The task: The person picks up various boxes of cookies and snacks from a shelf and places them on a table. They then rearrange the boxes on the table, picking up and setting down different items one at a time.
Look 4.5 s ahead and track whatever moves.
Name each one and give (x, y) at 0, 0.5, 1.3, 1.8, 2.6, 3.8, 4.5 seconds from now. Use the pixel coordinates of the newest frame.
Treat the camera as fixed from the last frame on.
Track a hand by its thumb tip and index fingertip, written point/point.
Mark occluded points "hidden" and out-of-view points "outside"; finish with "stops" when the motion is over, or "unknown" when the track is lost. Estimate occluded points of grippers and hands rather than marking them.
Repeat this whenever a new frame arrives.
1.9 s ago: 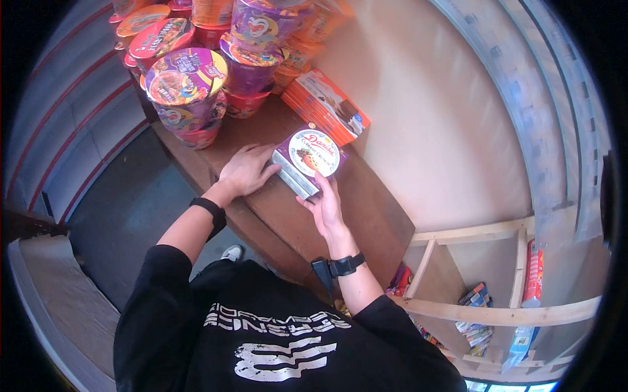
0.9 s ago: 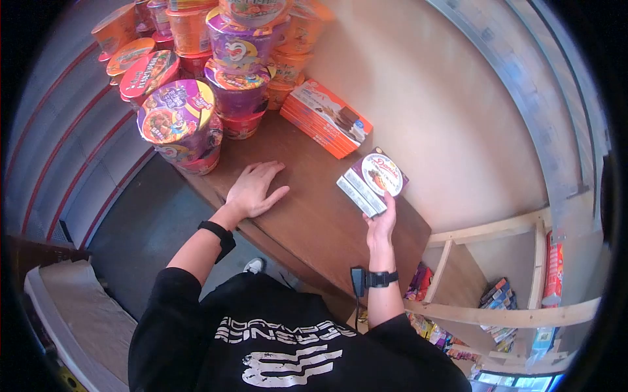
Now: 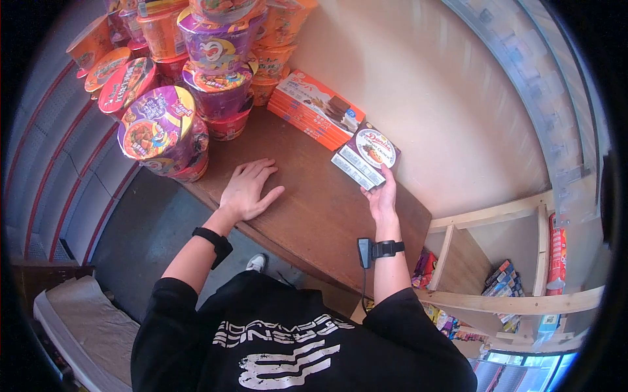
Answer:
purple Danisa cookie boxes: (367, 157) (368, 154) (366, 154) (365, 154) (365, 164) (271, 130) (279, 129)
right hand: (385, 164)/(372, 164) (384, 165)/(377, 164) (363, 178)/(389, 163) (372, 158)/(379, 156) (380, 172)/(375, 168) (265, 157)/(288, 142) (379, 331)/(387, 317)

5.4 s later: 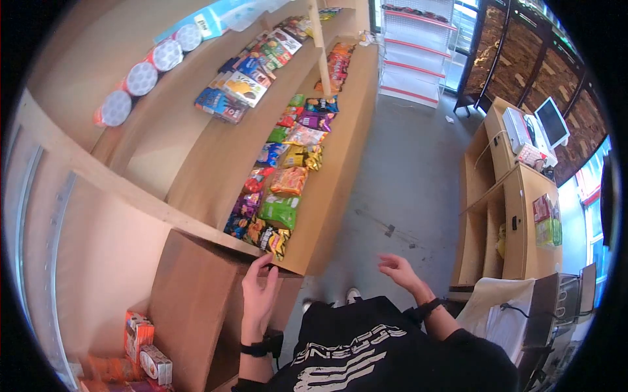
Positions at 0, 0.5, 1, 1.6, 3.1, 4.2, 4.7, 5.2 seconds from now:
light blue and brown LiLa wafer boxes: (220, 105) (220, 105) (216, 115) (227, 117) (388, 72) (320, 202) (306, 310) (266, 337)
white and yellow cracker boxes: (244, 89) (244, 89) (244, 89) (244, 89) (244, 89) (359, 233) (359, 334) (296, 358)
left hand: (275, 269)/(271, 257) (244, 136)/(232, 136) (217, 110)/(211, 115) (239, 120)/(227, 116) (260, 89)/(256, 95) (373, 231)/(351, 245) (373, 324)/(356, 335) (315, 348)/(308, 352)
right hand: (380, 270)/(379, 259) (430, 253)/(431, 249) (443, 179)/(444, 177) (375, 129)/(373, 129) (390, 69)/(387, 72) (323, 198)/(310, 208) (308, 311)/(297, 321) (255, 334)/(260, 335)

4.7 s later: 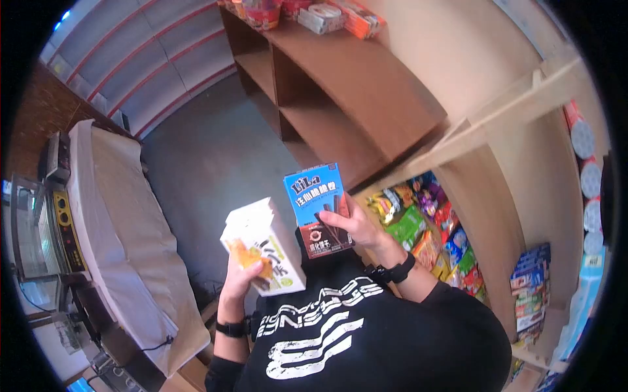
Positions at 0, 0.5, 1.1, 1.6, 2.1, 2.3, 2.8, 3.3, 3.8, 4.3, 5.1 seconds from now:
light blue and brown LiLa wafer boxes: (320, 211) (311, 150) (400, 65) (393, 50) (389, 47) stops
white and yellow cracker boxes: (262, 248) (275, 166) (272, 49) (272, 37) (302, 33) (327, 34) (352, 43) (425, 64) (423, 71) stops
left hand: (261, 264)/(258, 234) (273, 191)/(269, 177) (261, 60)/(267, 61) (261, 51)/(270, 50) (292, 41)/(298, 43) (322, 35)/(325, 42) (332, 61)/(350, 49) (325, 51)/(328, 35) (326, 48)/(327, 33) stops
right hand: (321, 215)/(314, 194) (324, 143)/(316, 143) (404, 60)/(399, 65) (402, 56)/(410, 76) (401, 57)/(411, 68) (349, 29)/(355, 38) (338, 59)/(372, 47) (429, 63)/(423, 80) (431, 80)/(439, 102) (431, 72)/(432, 88) (431, 72)/(432, 89)

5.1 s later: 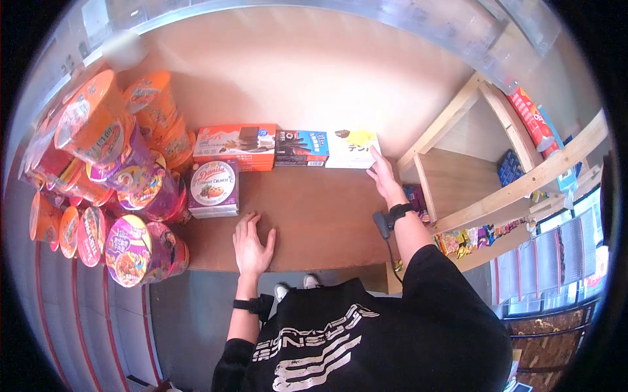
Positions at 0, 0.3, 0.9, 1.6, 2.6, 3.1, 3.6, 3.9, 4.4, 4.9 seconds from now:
dark blue Oreo wafer roll boxes: hidden hidden (512, 180) (512, 180) (503, 171) (521, 188) (505, 282) (506, 299) (465, 347) (433, 361)
left hand: (272, 232)/(259, 217) (273, 234)/(260, 219) (272, 234)/(262, 220) (436, 308)/(438, 302) (503, 175)/(491, 152) (518, 185)/(512, 182) (503, 279)/(496, 266) (505, 303)/(496, 289) (464, 350)/(451, 343) (431, 379)/(412, 369)
right hand: (372, 148)/(369, 151) (382, 175)/(381, 173) (395, 296)/(395, 291) (396, 382)/(393, 383) (442, 361)/(438, 362) (458, 341)/(456, 342) (511, 268)/(504, 264) (504, 283)/(490, 276) (463, 345)/(439, 338) (432, 346)/(417, 344)

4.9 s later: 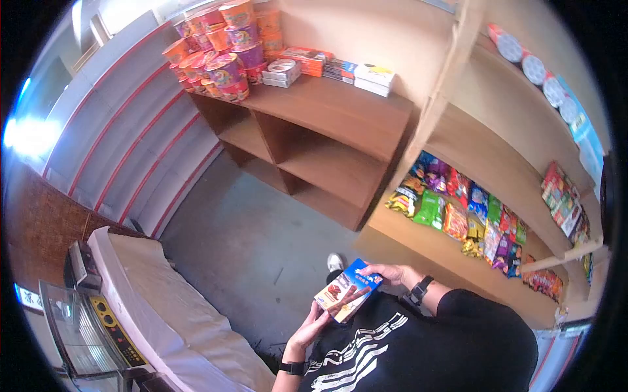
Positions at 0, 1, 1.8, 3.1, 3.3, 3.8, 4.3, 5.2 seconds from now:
dark blue Oreo wafer roll boxes: (348, 290) (328, 90) (320, 74) (311, 67) (311, 65) (312, 70) stops
left hand: (329, 314)/(327, 294) (314, 120)/(300, 85) (306, 72)/(311, 79) (294, 60)/(308, 76) (304, 59)/(317, 79) (335, 84)/(336, 85) (390, 244)/(409, 244) (521, 221)/(523, 219)
right hand: (360, 271)/(352, 271) (335, 122)/(355, 86) (332, 75)/(332, 81) (340, 84)/(338, 97) (368, 140)/(364, 145) (375, 268)/(372, 264) (356, 332)/(354, 327) (465, 346)/(459, 344)

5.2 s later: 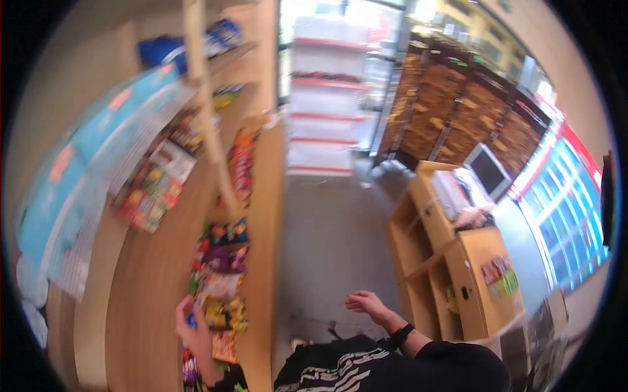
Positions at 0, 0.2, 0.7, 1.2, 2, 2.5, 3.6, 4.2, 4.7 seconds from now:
red and green biscuit boxes: (140, 208) (140, 208) (143, 209) (142, 210) (176, 184) (171, 190) (287, 344) outside outside
left hand: (195, 307)/(190, 299) (189, 304)/(182, 299) (143, 225)/(124, 231) (140, 212)/(130, 212) (162, 192)/(142, 208) (124, 196)/(136, 195) (286, 381)/(275, 382) outside outside
right hand: (350, 295)/(347, 297) (321, 290)/(320, 293) (276, 236)/(275, 239) (266, 206)/(261, 206) (188, 189)/(183, 172) (189, 188)/(184, 172) (300, 314)/(279, 333) outside outside

